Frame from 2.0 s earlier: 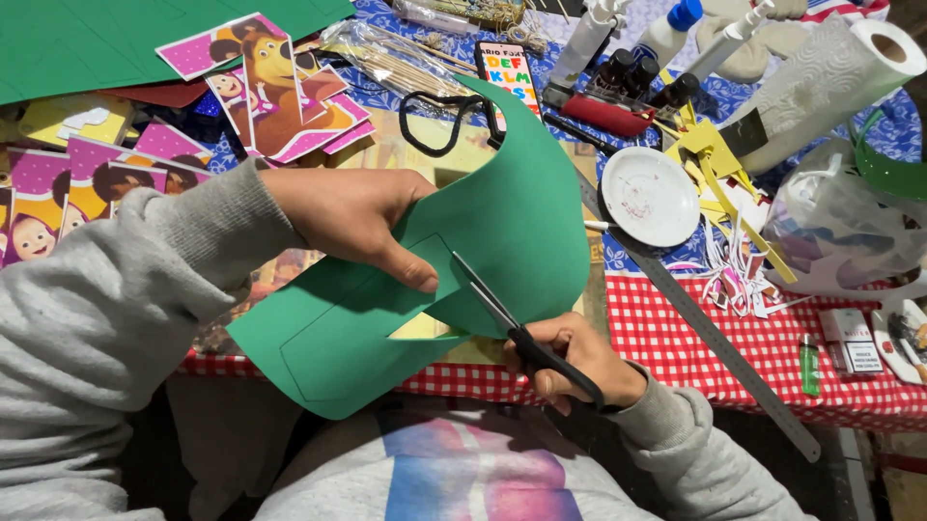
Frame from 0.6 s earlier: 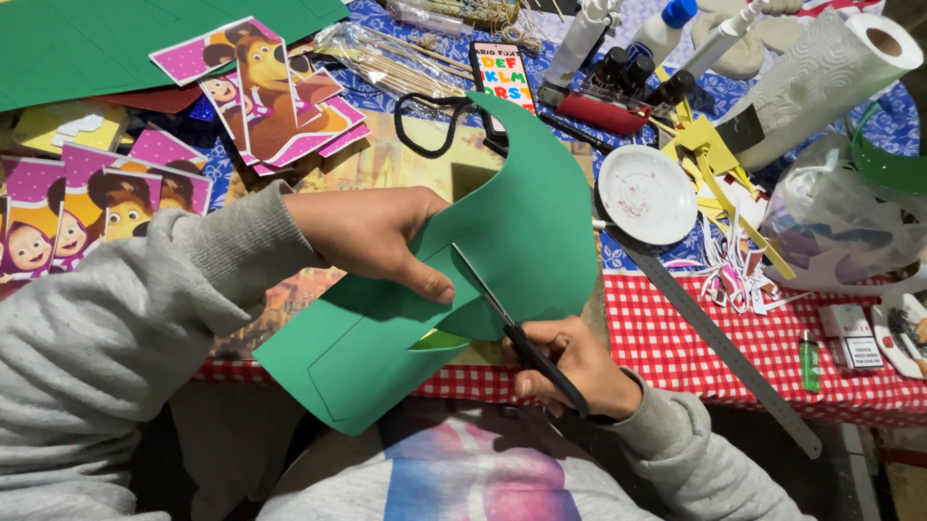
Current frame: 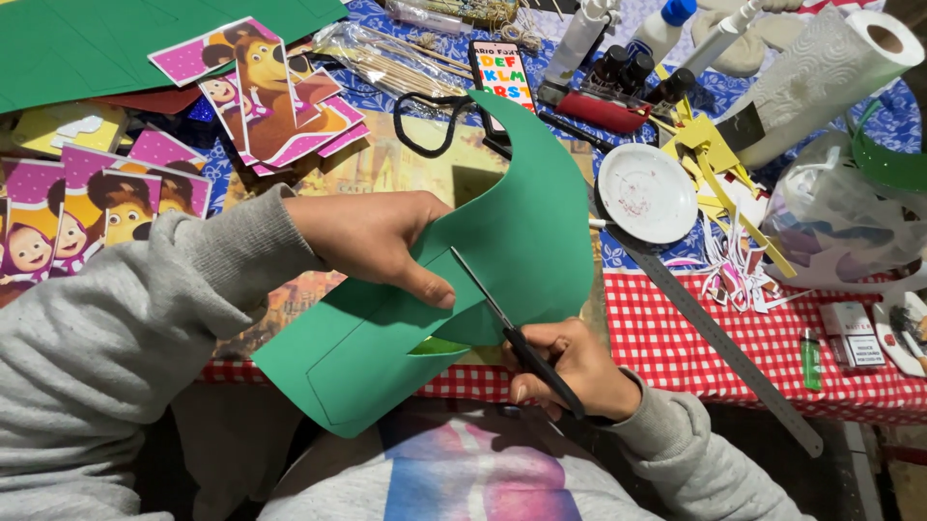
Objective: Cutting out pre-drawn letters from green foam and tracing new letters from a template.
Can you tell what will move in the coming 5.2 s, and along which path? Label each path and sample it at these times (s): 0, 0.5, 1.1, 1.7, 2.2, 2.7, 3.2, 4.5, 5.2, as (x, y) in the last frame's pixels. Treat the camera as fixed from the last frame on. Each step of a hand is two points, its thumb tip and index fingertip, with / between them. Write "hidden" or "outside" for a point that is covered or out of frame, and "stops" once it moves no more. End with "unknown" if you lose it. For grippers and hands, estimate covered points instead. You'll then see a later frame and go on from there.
black-handled scissors: (514, 336) (514, 333) (511, 331) (519, 335) (758, 133) (632, 82) (674, 193) (648, 122) (514, 140)
green foam sheet with drawn letter: (449, 282) (456, 278) (458, 278) (451, 276) (463, 229) (535, 198) (456, 222) (543, 287) (503, 301)
left hand: (445, 306)/(459, 294) (450, 317)/(468, 300) (452, 312)/(469, 298) (450, 306)/(467, 292) (454, 233)/(505, 202) (521, 91)/(540, 73) (416, 269)/(395, 211) (424, 326)/(451, 292) (466, 277)/(530, 172)
right hand: (511, 392)/(514, 373) (527, 386)/(510, 369) (508, 387)/(506, 367) (524, 389)/(514, 363) (628, 218)/(695, 71) (558, 161)/(589, 78) (570, 272)/(596, 203) (601, 164)/(608, 137) (539, 200)/(501, 181)

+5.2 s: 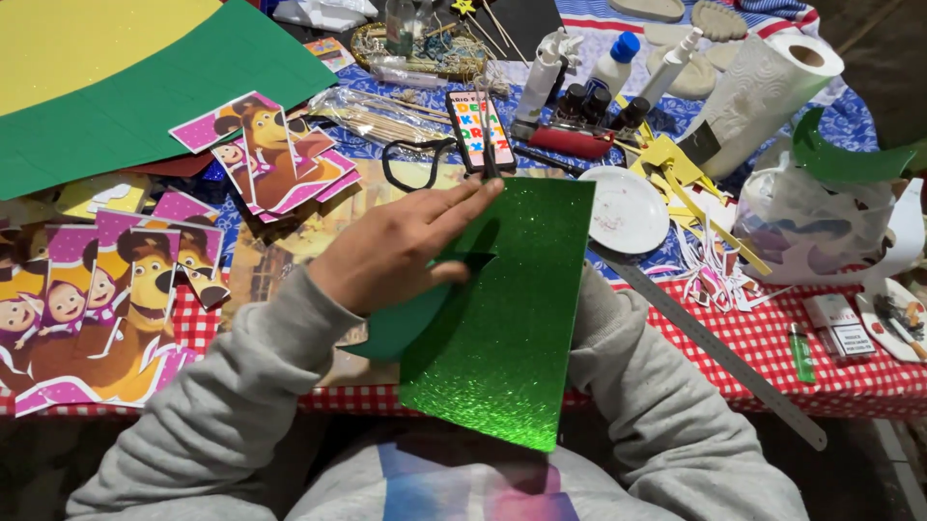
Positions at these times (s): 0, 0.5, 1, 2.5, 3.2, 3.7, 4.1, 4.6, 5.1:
black-handled scissors: (491, 168) (528, 191) (536, 360) (530, 322) (534, 318) (530, 314) stops
green foam sheet with drawn letter: (492, 311) (361, 185) (352, 195) (318, 215) (319, 228) (326, 236) (330, 235) (334, 242) (340, 246)
green foam offcut: hidden hidden hidden (519, 271) (459, 311) (453, 318) (455, 317) (458, 322) (461, 326)
left hand: (454, 285)/(498, 186) (387, 173)/(406, 170) (407, 210)/(412, 207) (437, 239)/(404, 191) (434, 253)/(423, 199) (439, 254)/(433, 205) (439, 258)/(430, 208) (451, 265)/(443, 220) (459, 272)/(454, 230)
right hand: (517, 218)/(483, 204) (490, 218)/(518, 171) (567, 403)/(520, 400) (542, 377)/(518, 355) (550, 376)/(528, 351) (545, 372)/(526, 350) (538, 378)/(527, 356) (535, 376)/(522, 353) (527, 373)/(520, 351)

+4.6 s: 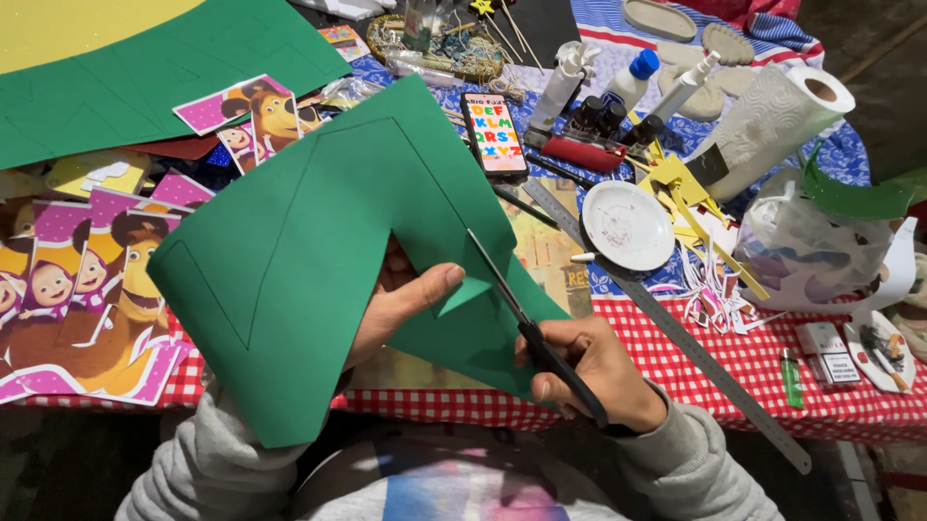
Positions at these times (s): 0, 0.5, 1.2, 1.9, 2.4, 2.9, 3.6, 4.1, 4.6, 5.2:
black-handled scissors: (529, 329) (526, 326) (523, 327) (524, 330) (522, 327) (524, 326) (526, 324) (528, 322) (527, 320) (551, 354)
green foam sheet with drawn letter: (336, 246) (341, 250) (350, 265) (355, 278) (358, 282) (367, 289) (379, 305) (378, 309) (387, 311) (406, 294)
green foam offcut: (475, 344) (476, 347) (478, 355) (489, 374) stops
left hand: (457, 274)/(449, 227) (465, 282)/(459, 237) (470, 299)/(475, 240) (478, 311)/(479, 263) (480, 316)/(485, 269) (486, 327)/(496, 284) (492, 334)/(499, 290) (399, 304)/(406, 276) (509, 349)/(509, 293) (513, 342)/(488, 298)
right hand: (536, 390)/(521, 364) (529, 387)/(519, 362) (519, 388)/(518, 366) (509, 376)/(506, 363) (508, 374)/(504, 359) (508, 372)/(500, 355) (511, 371)/(492, 337) (508, 371)/(491, 335) (502, 359)/(487, 333) (497, 354)/(494, 313)

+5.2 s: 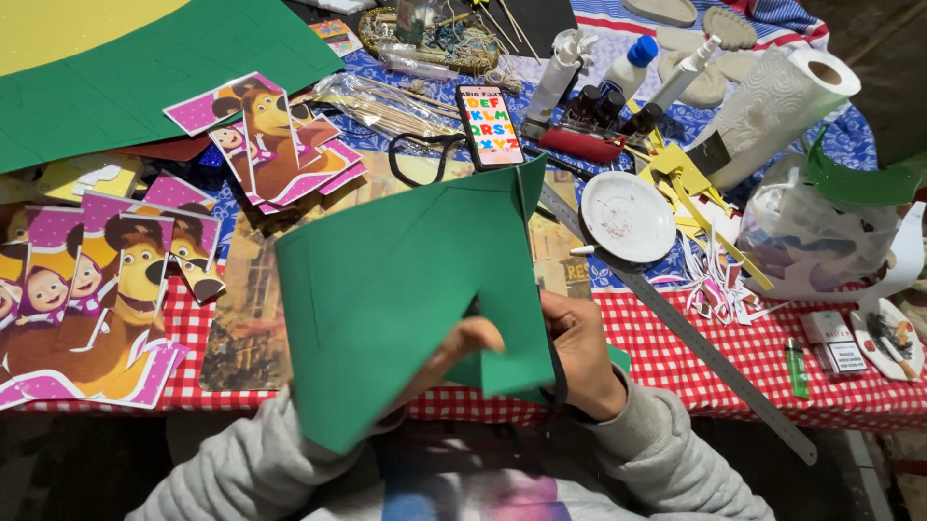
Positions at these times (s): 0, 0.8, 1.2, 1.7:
black-handled scissors: (552, 347) (546, 297) (539, 292) (533, 295)
green foam sheet with drawn letter: (403, 289) (326, 246) (317, 232) (302, 219)
left hand: (512, 336)/(486, 292) (446, 269)/(432, 257) (439, 265)/(428, 236) (432, 263)/(419, 238)
right hand: (497, 349)/(494, 307) (545, 352)/(528, 341) (526, 340)/(527, 326) (522, 345)/(528, 335)

